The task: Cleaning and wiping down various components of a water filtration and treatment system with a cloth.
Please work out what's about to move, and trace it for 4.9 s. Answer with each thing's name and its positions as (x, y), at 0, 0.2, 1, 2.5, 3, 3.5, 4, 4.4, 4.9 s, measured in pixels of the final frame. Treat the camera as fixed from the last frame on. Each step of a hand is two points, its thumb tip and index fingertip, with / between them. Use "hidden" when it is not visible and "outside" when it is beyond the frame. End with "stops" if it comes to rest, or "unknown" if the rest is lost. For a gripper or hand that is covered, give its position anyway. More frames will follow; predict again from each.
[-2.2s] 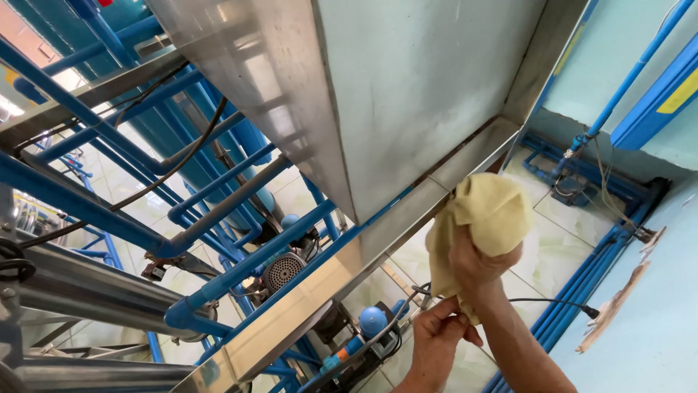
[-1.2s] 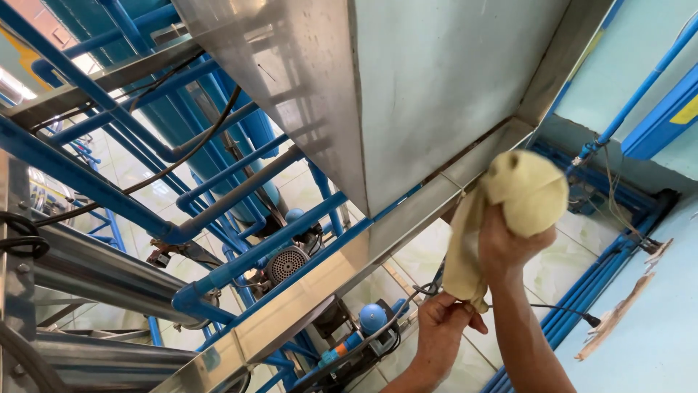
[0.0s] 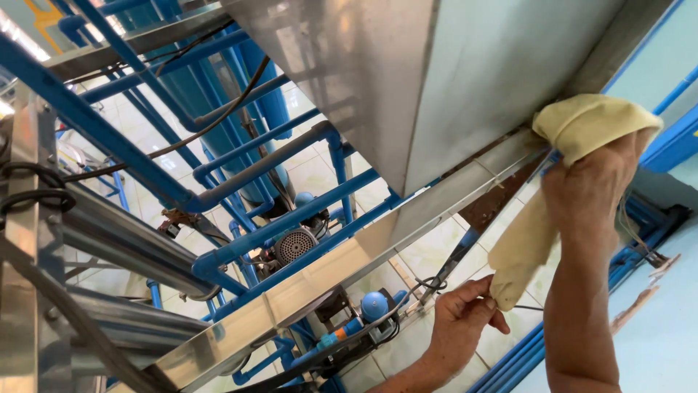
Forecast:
pale yellow cloth: (562, 164) (543, 196) (484, 221) (476, 228) (472, 241) (484, 240) (478, 242) (485, 238) (483, 230)
left hand: (491, 302)/(505, 279) (488, 307)/(503, 289) (466, 311)/(479, 292) (438, 339)/(449, 319) (433, 342)/(443, 321) stops
right hand: (563, 158)/(557, 135) (546, 182)/(536, 161) (472, 252)/(456, 219) (458, 221)/(479, 207) (451, 229)/(450, 221) (463, 224)/(465, 216) (454, 236)/(457, 224) (472, 230)/(479, 218) (473, 213)/(482, 202)

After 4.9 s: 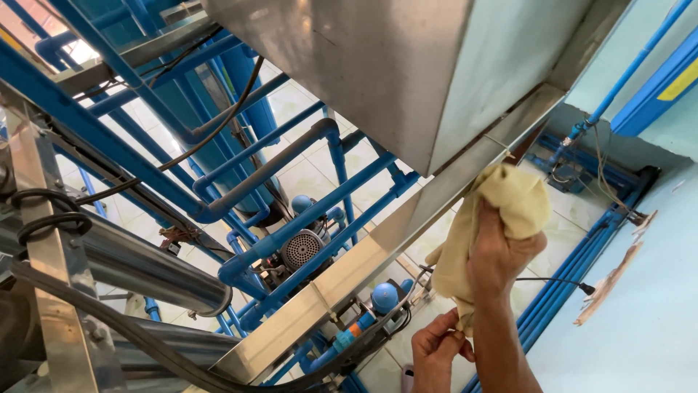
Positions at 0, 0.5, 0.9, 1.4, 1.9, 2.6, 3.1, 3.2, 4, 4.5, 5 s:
pale yellow cloth: (496, 213) (485, 218) (479, 225) (461, 240) (546, 326) (483, 288) (449, 221) (441, 231) (452, 239) (447, 240) (452, 235)
left hand: (459, 332)/(468, 310) (451, 332)/(459, 310) (453, 328)/(460, 306) (451, 324)/(460, 306) (454, 307)/(443, 267) (436, 247)/(457, 223) (411, 246)/(410, 228) (403, 255)/(398, 237) (412, 236)/(420, 224) (419, 247)/(418, 228) (414, 242)/(416, 229)
right hand: (490, 197)/(497, 185) (486, 201)/(489, 190) (467, 215)/(478, 201) (450, 244)/(453, 230) (564, 310)/(558, 280) (496, 330)/(487, 310) (453, 210)/(466, 183) (441, 221)/(449, 197) (439, 221)/(461, 198) (444, 221)/(457, 199) (442, 216)/(460, 195)

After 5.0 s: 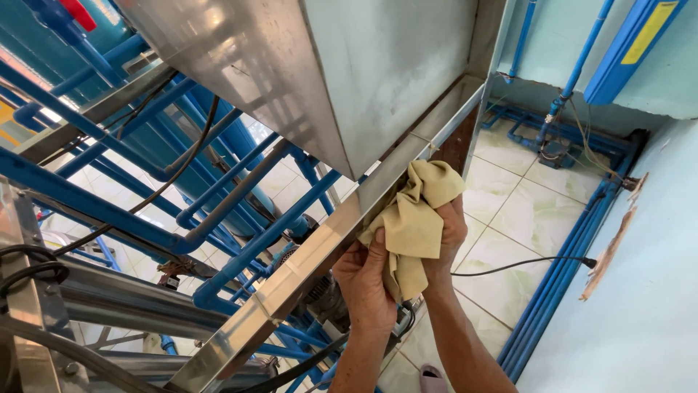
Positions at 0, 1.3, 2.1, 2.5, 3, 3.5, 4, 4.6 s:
pale yellow cloth: (414, 224) (393, 238) (361, 278) (346, 295) (365, 277) (395, 227) (412, 198) (346, 291)
left hand: (378, 235)/(382, 223) (368, 261)/(367, 245) (339, 316)/(327, 292) (331, 337)/(317, 300) (351, 319)/(341, 287) (369, 266)/(366, 241) (394, 240)/(389, 215) (376, 329)/(344, 310)
right hand: (403, 206)/(417, 184) (396, 227)/(401, 202) (348, 276)/(358, 253) (351, 283)/(357, 248) (346, 284)/(354, 260) (365, 264)/(369, 247) (359, 263)/(364, 242) (329, 298)/(334, 271)

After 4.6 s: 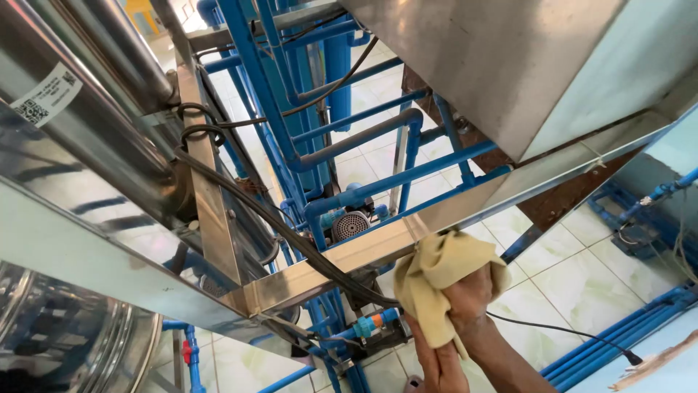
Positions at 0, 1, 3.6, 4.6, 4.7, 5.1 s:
pale yellow cloth: (442, 275) (503, 270) (318, 285) (337, 348) (333, 337) (310, 326)
left hand: (453, 322)/(424, 292) (498, 333)/(495, 285) unknown
right hand: (426, 273)/(444, 251) (483, 262)/(492, 226) (321, 313)/(303, 283) (335, 359)/(331, 338) (339, 339)/(341, 316) (310, 338)/(308, 316)

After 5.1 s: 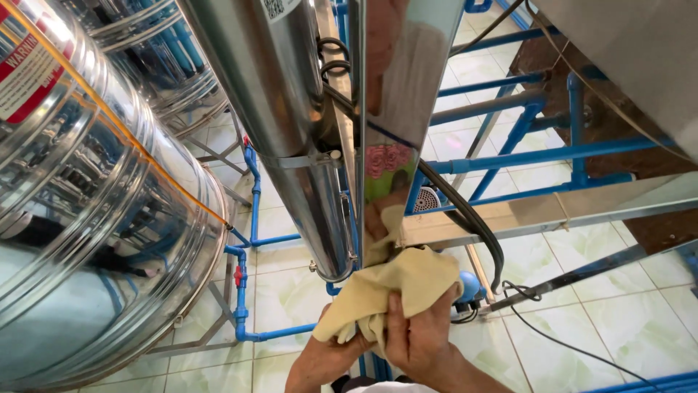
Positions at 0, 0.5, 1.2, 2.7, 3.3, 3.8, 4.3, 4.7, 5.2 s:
pale yellow cloth: (393, 288) (410, 285) (414, 281) (405, 337) (561, 353) (604, 362) (684, 324) (640, 293) (629, 298)
left hand: (380, 334)/(376, 303) (389, 328)/(390, 315) (395, 320)/(396, 307) (385, 357)/(391, 330) (476, 344)/(488, 331) (626, 312)/(633, 280) (614, 371)/(617, 350) (600, 347)/(608, 307) (626, 338)/(632, 295)
right hand: (398, 299)/(403, 277) (396, 293)/(407, 264) (418, 289)/(413, 264) (442, 334)/(433, 325) outside/(676, 333) (638, 379)/(611, 341) outside outside (635, 220)/(631, 197)

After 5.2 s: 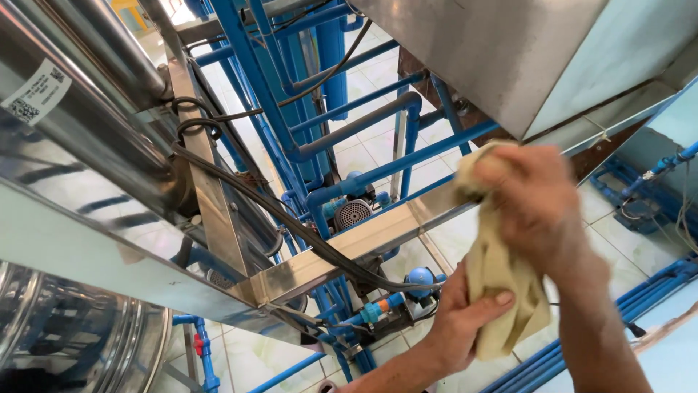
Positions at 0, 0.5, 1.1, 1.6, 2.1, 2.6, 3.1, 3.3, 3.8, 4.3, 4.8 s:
pale yellow cloth: (499, 262) (458, 259) (430, 290) (480, 266) (522, 234) (514, 256) (650, 220) (643, 201) (629, 186) (576, 223) (492, 247)
left hand: (507, 298)/(507, 256) (482, 299)/(476, 264) (442, 340)/(438, 292) (474, 319)/(467, 278) (511, 286)/(506, 255) (515, 308)/(511, 277) (619, 291)/(615, 256) (628, 265)/(620, 239) (605, 253)/(606, 231) (573, 301)/(571, 272) (498, 299)/(497, 270)
right hand: (484, 192)/(471, 175) (440, 211)/(429, 196) (437, 248)/(463, 234) (511, 199)/(530, 199) (566, 177)/(587, 175) (538, 202)/(564, 198) outside outside (689, 127)/outside unknown

